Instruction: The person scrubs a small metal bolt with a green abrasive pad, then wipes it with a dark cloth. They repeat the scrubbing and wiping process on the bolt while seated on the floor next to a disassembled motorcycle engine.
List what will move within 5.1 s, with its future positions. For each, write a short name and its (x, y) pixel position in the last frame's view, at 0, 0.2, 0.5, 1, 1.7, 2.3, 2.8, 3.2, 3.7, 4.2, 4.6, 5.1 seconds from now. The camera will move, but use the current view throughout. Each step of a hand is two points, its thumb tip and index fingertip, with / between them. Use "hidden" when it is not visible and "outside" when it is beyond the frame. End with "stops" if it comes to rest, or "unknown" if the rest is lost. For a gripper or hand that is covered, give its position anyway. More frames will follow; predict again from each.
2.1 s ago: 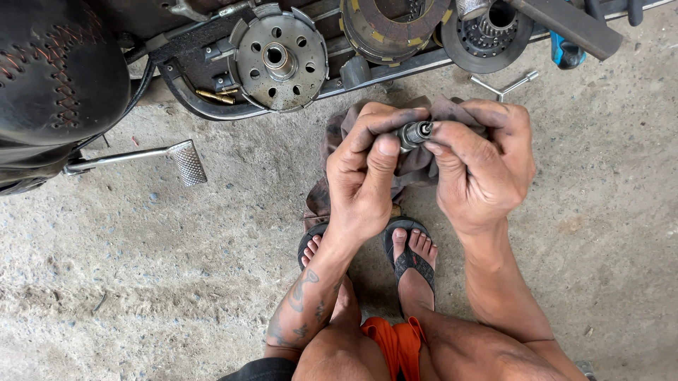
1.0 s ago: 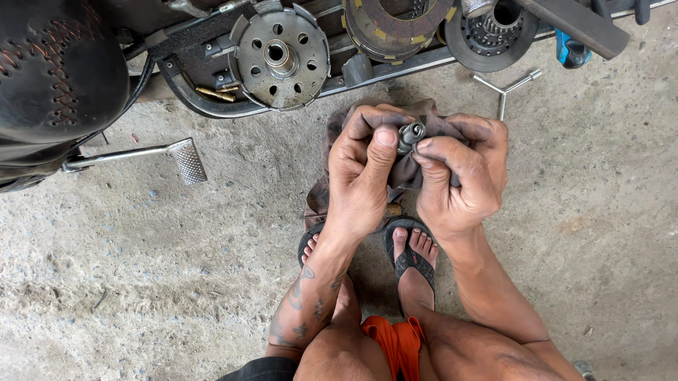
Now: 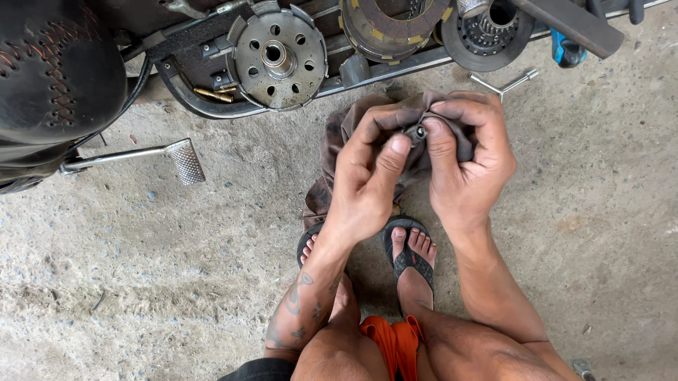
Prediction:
metal spark plug with white ceramic: (416, 133) (410, 122) (412, 125) (415, 130) (420, 138) (414, 124) (404, 123) (402, 123) (408, 143) (413, 163) (423, 143) (398, 127)
dark gray-brown cloth: (418, 150) (439, 144) (416, 128) (421, 146) (450, 130) (426, 125) (439, 126) (424, 136) (399, 121) (405, 128) (439, 153) (409, 148)
left hand: (402, 133)/(418, 112) (397, 123)/(410, 108) (404, 134)/(410, 139) (408, 135)/(412, 110) (399, 133)/(409, 101) (397, 125)/(404, 84) (384, 119)/(412, 106) (383, 124)/(390, 106) (410, 137)/(415, 114) (398, 137)/(422, 123) (400, 132)/(408, 106) (376, 119)/(383, 102)
right hand: (430, 113)/(441, 108) (476, 122)/(481, 114) (430, 117)/(431, 74) (422, 156)/(430, 136) (492, 122)/(458, 139) (411, 135)/(427, 120) (459, 112)/(428, 105) (463, 122)/(416, 110) (429, 127)/(423, 122) (440, 132)/(418, 131) (466, 122)/(453, 121) (423, 122)/(417, 118)

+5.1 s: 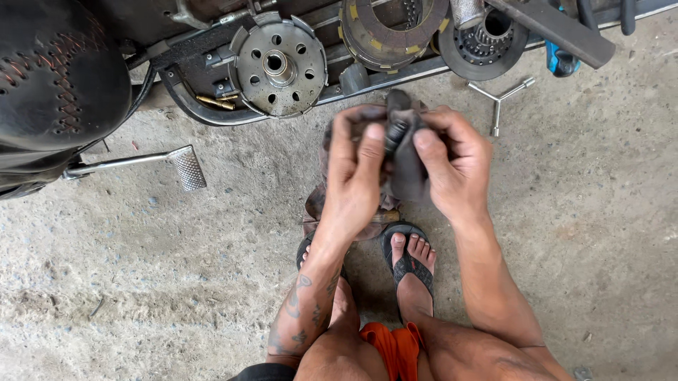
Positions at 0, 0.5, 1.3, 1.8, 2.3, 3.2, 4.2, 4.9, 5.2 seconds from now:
metal spark plug with white ceramic: (394, 135) (354, 128) (370, 124) (398, 149) (404, 160) (409, 169) (408, 178) stops
dark gray-brown cloth: (405, 157) (346, 144) stops
yellow-green abrasive pad: hidden hidden hidden (439, 151) (454, 160) (489, 160) (469, 167) (463, 172) (461, 170)
left hand: (373, 128)/(380, 111) (339, 125)/(353, 121) (374, 134)/(375, 113) (416, 163)/(408, 127) (420, 171)/(420, 137) (429, 179)/(427, 145) (433, 181)/(424, 165) (434, 182)/(427, 165) (434, 184)/(429, 164)
right hand: (419, 131)/(413, 127) (354, 90)/(367, 78) (391, 137)/(387, 135) (454, 141)/(465, 135) (457, 153)/(474, 144) (475, 157)/(468, 145) (471, 153)/(485, 151) (461, 157)/(476, 158) (459, 153)/(475, 157)

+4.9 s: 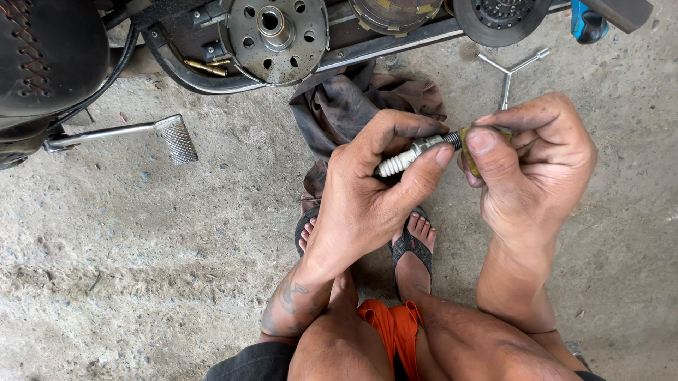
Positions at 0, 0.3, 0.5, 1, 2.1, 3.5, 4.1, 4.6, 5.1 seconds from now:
right hand: (477, 128)/(492, 129) (474, 124)/(491, 128) (473, 122)/(493, 129) (471, 120)/(492, 127) (473, 125)/(493, 129) (470, 116)/(491, 124) (479, 133)/(494, 134) (485, 135)/(499, 136) (476, 126)/(492, 131)

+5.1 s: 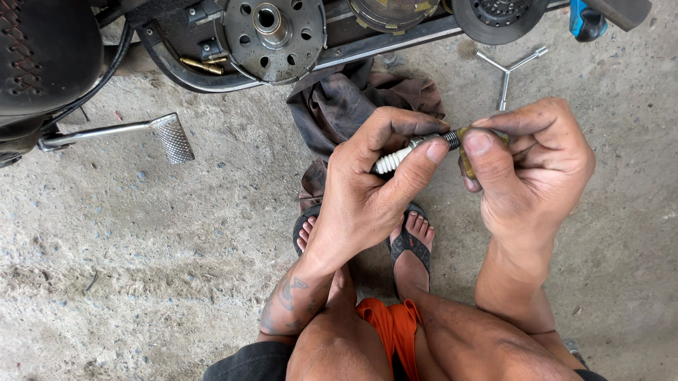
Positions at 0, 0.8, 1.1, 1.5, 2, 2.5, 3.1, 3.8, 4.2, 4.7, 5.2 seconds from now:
metal spark plug with white ceramic: (414, 149) (414, 148) (416, 147) (414, 146) (418, 139) (416, 140) (419, 145) (419, 142) (421, 143) (423, 142) (437, 135)
left hand: (440, 148)/(435, 133) (439, 146)/(436, 133) (440, 145)/(437, 132) (439, 145)/(435, 130) (441, 147)/(438, 118) (438, 148)/(432, 117) (445, 154)/(444, 127) (441, 151)/(442, 125) (441, 149)/(444, 126) (434, 149)/(444, 131) (430, 150)/(451, 146)
right hand: (474, 126)/(490, 131) (474, 123)/(493, 130) (473, 123)/(495, 132) (472, 124)/(491, 133) (492, 124)/(501, 126) (482, 119)/(491, 123) (477, 117)/(495, 126) (478, 115)/(495, 124) (489, 115)/(500, 126) (484, 113)/(498, 123) (480, 117)/(506, 128)

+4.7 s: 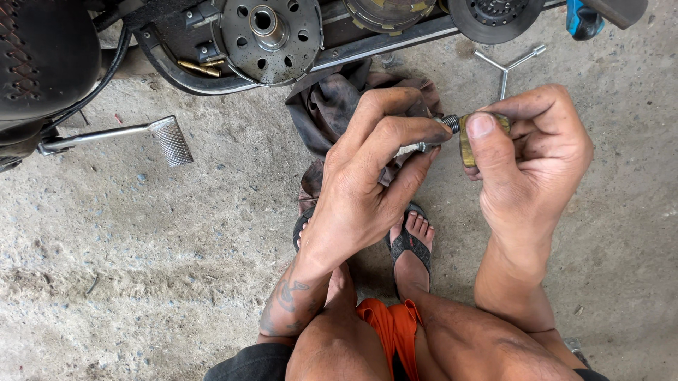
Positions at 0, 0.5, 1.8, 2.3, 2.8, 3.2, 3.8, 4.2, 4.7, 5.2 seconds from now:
metal spark plug with white ceramic: (421, 142) (433, 135) (434, 132) (436, 134) (423, 144) (418, 140) (418, 145) stops
yellow-green abrasive pad: (475, 139) (477, 144) (480, 148) (483, 146) (478, 152) (480, 146) (472, 149) stops
left hand: (431, 148)/(441, 131) (427, 150)/(448, 146) (427, 145)/(451, 145) (412, 139)/(455, 145) (430, 150)/(442, 133) (437, 152)/(434, 136) (438, 153)/(434, 140) (439, 155)/(434, 138) (435, 152)/(432, 140) (435, 155)/(432, 146)
right hand: (481, 112)/(495, 121) (477, 116)/(504, 127) (481, 118)/(499, 132) (483, 118)/(508, 131) (477, 126)/(500, 137) (484, 121)/(503, 128) (472, 123)/(489, 135) stops

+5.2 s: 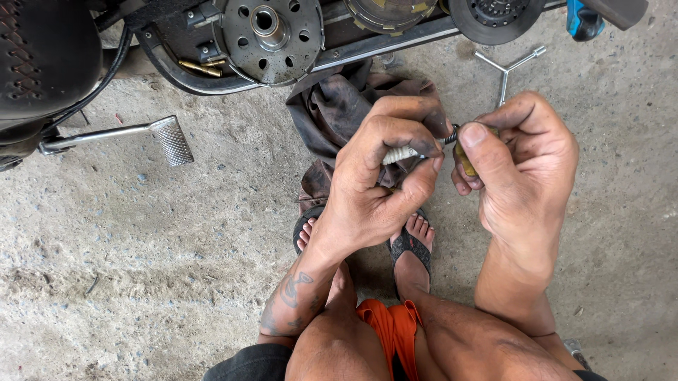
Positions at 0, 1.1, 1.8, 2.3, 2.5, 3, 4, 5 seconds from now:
metal spark plug with white ceramic: (417, 149) (417, 145) (417, 150) (420, 151) (417, 148) (415, 147) (418, 150) (420, 130)
left hand: (434, 155)/(432, 146) (436, 151)/(428, 150) (438, 155)/(429, 155) (440, 158)/(428, 159) (438, 156)/(423, 156) (436, 155)/(419, 154) (442, 154)/(426, 158) (437, 145)/(423, 111)
right hand: (470, 122)/(488, 140) (469, 125)/(485, 140) (473, 119)/(490, 134) (473, 119)/(489, 134) (468, 124)/(483, 137) (468, 124)/(482, 139) (471, 118)/(492, 130) (482, 115)/(493, 119)

